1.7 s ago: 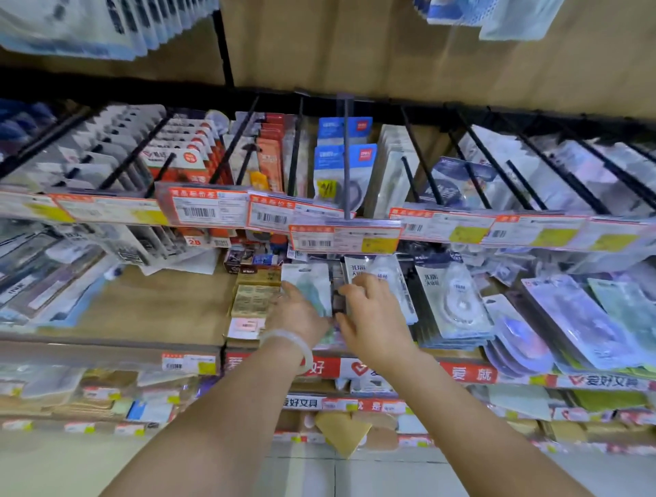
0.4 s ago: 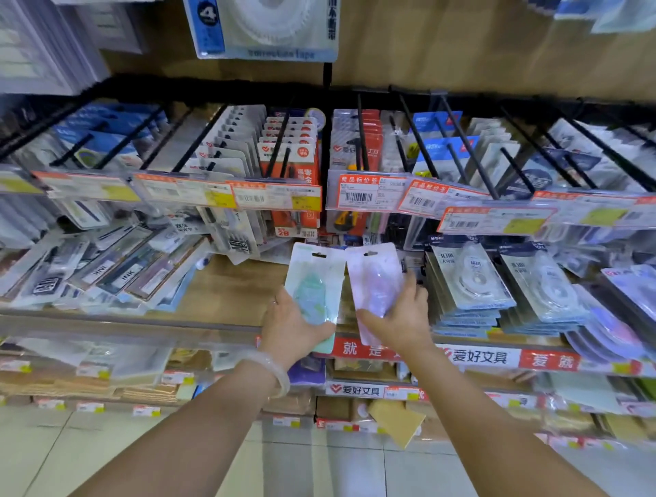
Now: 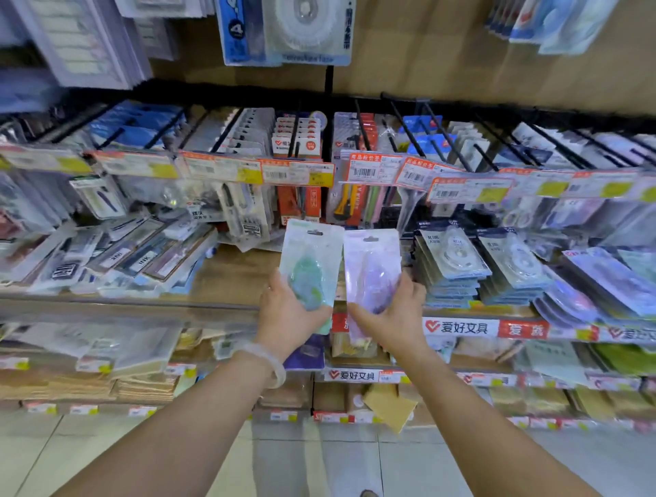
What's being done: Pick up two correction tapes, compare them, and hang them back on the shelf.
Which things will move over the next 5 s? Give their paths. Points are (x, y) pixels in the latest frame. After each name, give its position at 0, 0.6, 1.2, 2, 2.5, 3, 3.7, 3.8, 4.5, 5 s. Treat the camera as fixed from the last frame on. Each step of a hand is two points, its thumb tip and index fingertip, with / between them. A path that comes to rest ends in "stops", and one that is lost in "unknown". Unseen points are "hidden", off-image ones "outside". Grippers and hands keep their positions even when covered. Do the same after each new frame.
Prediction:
green correction tape pack: (309, 275) (318, 239) (348, 31) (350, 1) (365, 8) (418, 4) outside outside outside outside
purple correction tape pack: (372, 281) (399, 241) (474, 38) outside outside outside hidden hidden hidden hidden
left hand: (331, 307)/(293, 276) (344, 289)/(290, 217) (400, 110)/(293, 0) (397, 78)/outside (401, 79)/outside (445, 78)/outside (479, 37)/outside (476, 39)/outside (443, 35)/outside (419, 29)/outside
right hand: (347, 307)/(386, 285) (359, 274)/(431, 232) (419, 92)/(524, 29) (403, 21)/outside (392, 24)/outside outside/(434, 37) outside outside outside outside

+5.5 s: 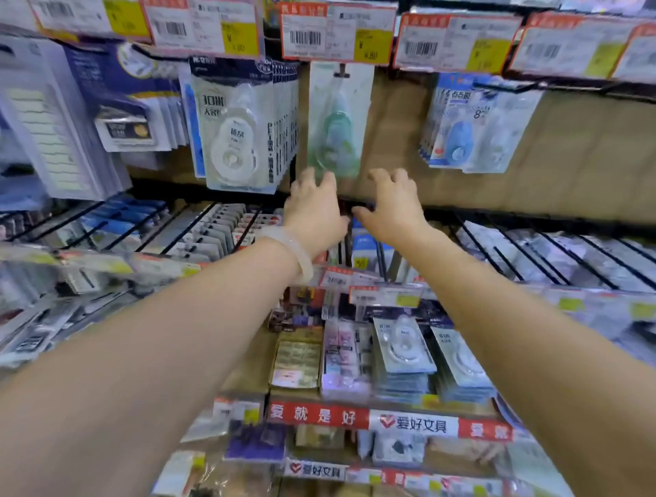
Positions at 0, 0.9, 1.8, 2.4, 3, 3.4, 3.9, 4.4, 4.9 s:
white correction tape pack with navy header: (403, 343) (403, 343) (403, 343) (394, 328) (344, 343) (356, 347) (372, 364) (378, 373) (378, 246)
white correction tape pack with navy header: (459, 354) (459, 354) (459, 354) (459, 354) (459, 354) (456, 345) (430, 366) (443, 378) (459, 252)
left hand: (346, 215)/(327, 174) (318, 392)/(328, 343) (433, 338)/(387, 317) (410, 341)/(374, 330) (366, 353)/(335, 358) (377, 359)/(338, 344) (393, 385)/(353, 350) (409, 402)/(353, 351) (419, 272)/(332, 216)
right hand: (354, 205)/(372, 173) (376, 388)/(380, 357) (444, 349)/(446, 327) (431, 341)/(434, 328) (407, 342)/(428, 322) (444, 350)/(491, 342) (419, 389)/(456, 364) (410, 401)/(459, 380) (419, 275)/(460, 262)

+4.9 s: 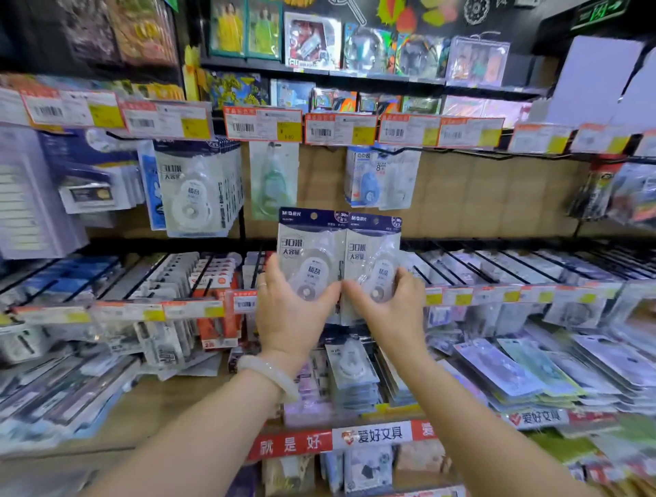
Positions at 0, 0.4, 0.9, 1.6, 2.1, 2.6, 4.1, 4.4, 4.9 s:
white correction tape pack with navy header: (310, 264) (279, 229) (269, 218) (273, 219) (273, 212) (270, 222) (331, 190) (333, 194) (327, 189)
white correction tape pack with navy header: (371, 264) (349, 213) (334, 194) (336, 189) (335, 191) (326, 180) hidden hidden hidden
left hand: (342, 280)/(274, 247) (310, 244)/(241, 216) (300, 228)/(241, 211) (303, 227)/(242, 210) (302, 221)/(242, 202) (297, 231)/(236, 210) (332, 213)/(297, 173) (335, 219)/(298, 185) (327, 212)/(296, 180)
right hand: (342, 282)/(374, 273) (327, 228)/(369, 205) (311, 207)/(356, 176) (310, 203)/(358, 172) (311, 206)/(357, 176) (309, 203)/(345, 168) (343, 192)/(355, 178) (349, 197)/(358, 184) (340, 191)/(351, 179)

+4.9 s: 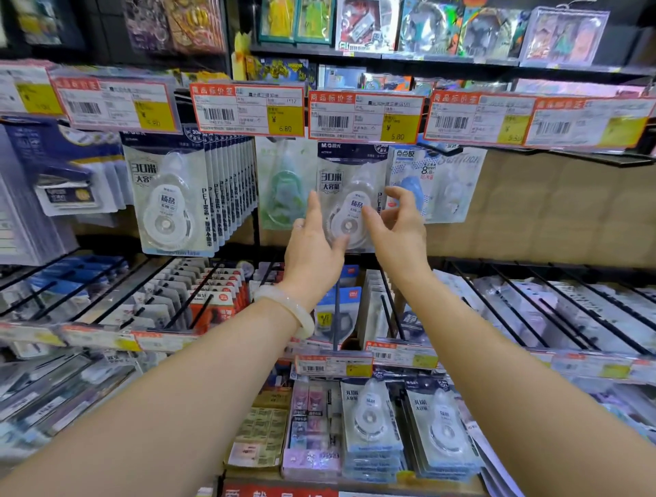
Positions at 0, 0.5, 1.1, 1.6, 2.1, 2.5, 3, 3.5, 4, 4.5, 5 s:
white correction tape pack with navy header: (370, 413) (370, 413) (370, 413) (370, 413) (370, 413) (370, 409) (367, 398) (362, 391) (343, 430) (325, 423) (313, 275)
white correction tape pack with navy header: (442, 423) (442, 423) (442, 423) (442, 423) (442, 423) (437, 420) (436, 410) (443, 410) (419, 441) (403, 461) (407, 310)
left hand: (347, 230)/(310, 185) (342, 216)/(315, 179) (334, 296)/(322, 244) (381, 412)/(381, 377) (372, 460)/(364, 429) (385, 429)/(353, 404) (403, 414)/(352, 391) (386, 413)/(338, 387) (370, 465)/(319, 409) (354, 481)/(294, 414) (347, 320)/(270, 266)
right hand: (367, 202)/(384, 186) (364, 187)/(377, 177) (361, 277)/(374, 255) (418, 379)/(431, 352) (443, 466)/(454, 444) (427, 434)/(459, 415) (414, 419)/(463, 403) (425, 419)/(469, 401) (390, 458)/(441, 444) (367, 482)/(439, 433) (366, 338)/(454, 283)

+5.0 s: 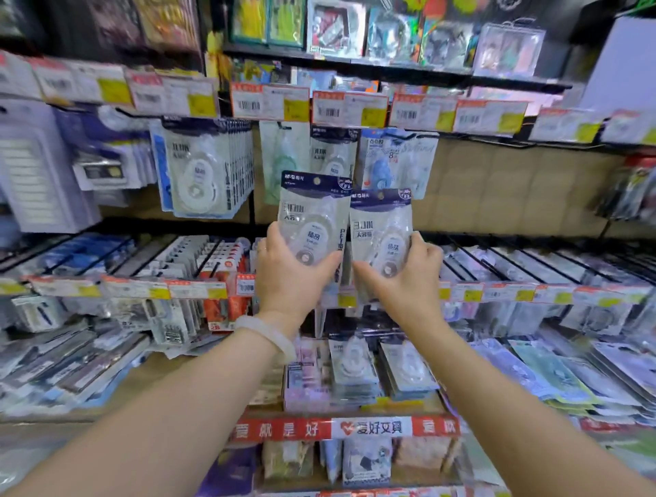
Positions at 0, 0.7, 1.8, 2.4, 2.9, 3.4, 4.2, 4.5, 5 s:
white correction tape pack with navy header: (313, 227) (282, 186) (278, 194) (319, 195) (347, 183) (342, 180) (336, 174) (335, 171) (330, 185)
white correction tape pack with navy header: (381, 241) (344, 177) (336, 170) (335, 144) (335, 144) hidden hidden hidden hidden
left hand: (341, 250)/(283, 218) (308, 202)/(251, 177) (302, 208)/(246, 183) (338, 213)/(287, 188) (342, 210)/(309, 171) (338, 202)/(306, 167) (334, 192)/(305, 166) (334, 190)/(312, 172) (333, 233)/(311, 196)
right hand: (354, 262)/(412, 227) (319, 189)/(372, 151) (318, 192)/(359, 153) (329, 204)/(342, 196) (354, 193)/(363, 209) (349, 184)/(360, 175) (344, 175)/(354, 169) (343, 170)/(355, 169) (343, 204)/(356, 192)

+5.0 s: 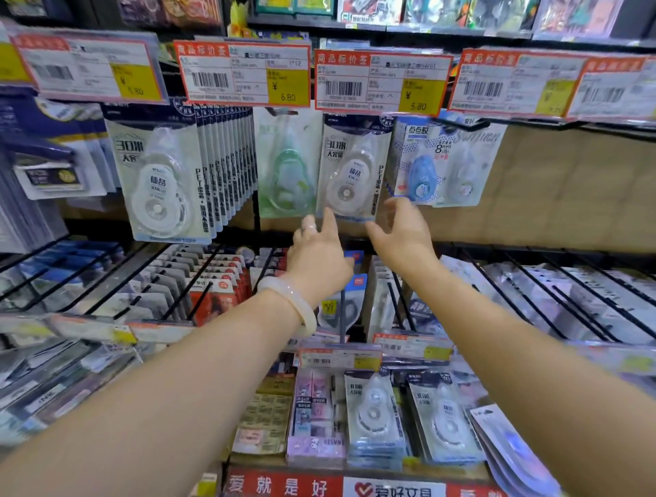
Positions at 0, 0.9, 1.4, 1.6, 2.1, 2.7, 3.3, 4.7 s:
white correction tape pack with navy header: (373, 408) (373, 408) (373, 408) (373, 408) (374, 394) (359, 396) (337, 442) (267, 214)
white correction tape pack with navy header: (444, 418) (444, 418) (444, 418) (444, 418) (443, 400) (444, 396) (416, 460) (378, 199)
left hand: (352, 257)/(324, 205) (371, 455)/(381, 410) (377, 439)/(365, 406) (392, 433)/(359, 400) (402, 410)/(352, 406) (377, 410)/(330, 384) (359, 478)/(305, 413) (309, 244)/(208, 192)
right hand: (368, 216)/(386, 199) (419, 432)/(422, 400) (426, 444)/(433, 412) (423, 425)/(442, 397) (415, 411)/(462, 405) (419, 397)/(465, 393) (389, 465)/(438, 453) (341, 208)/(423, 162)

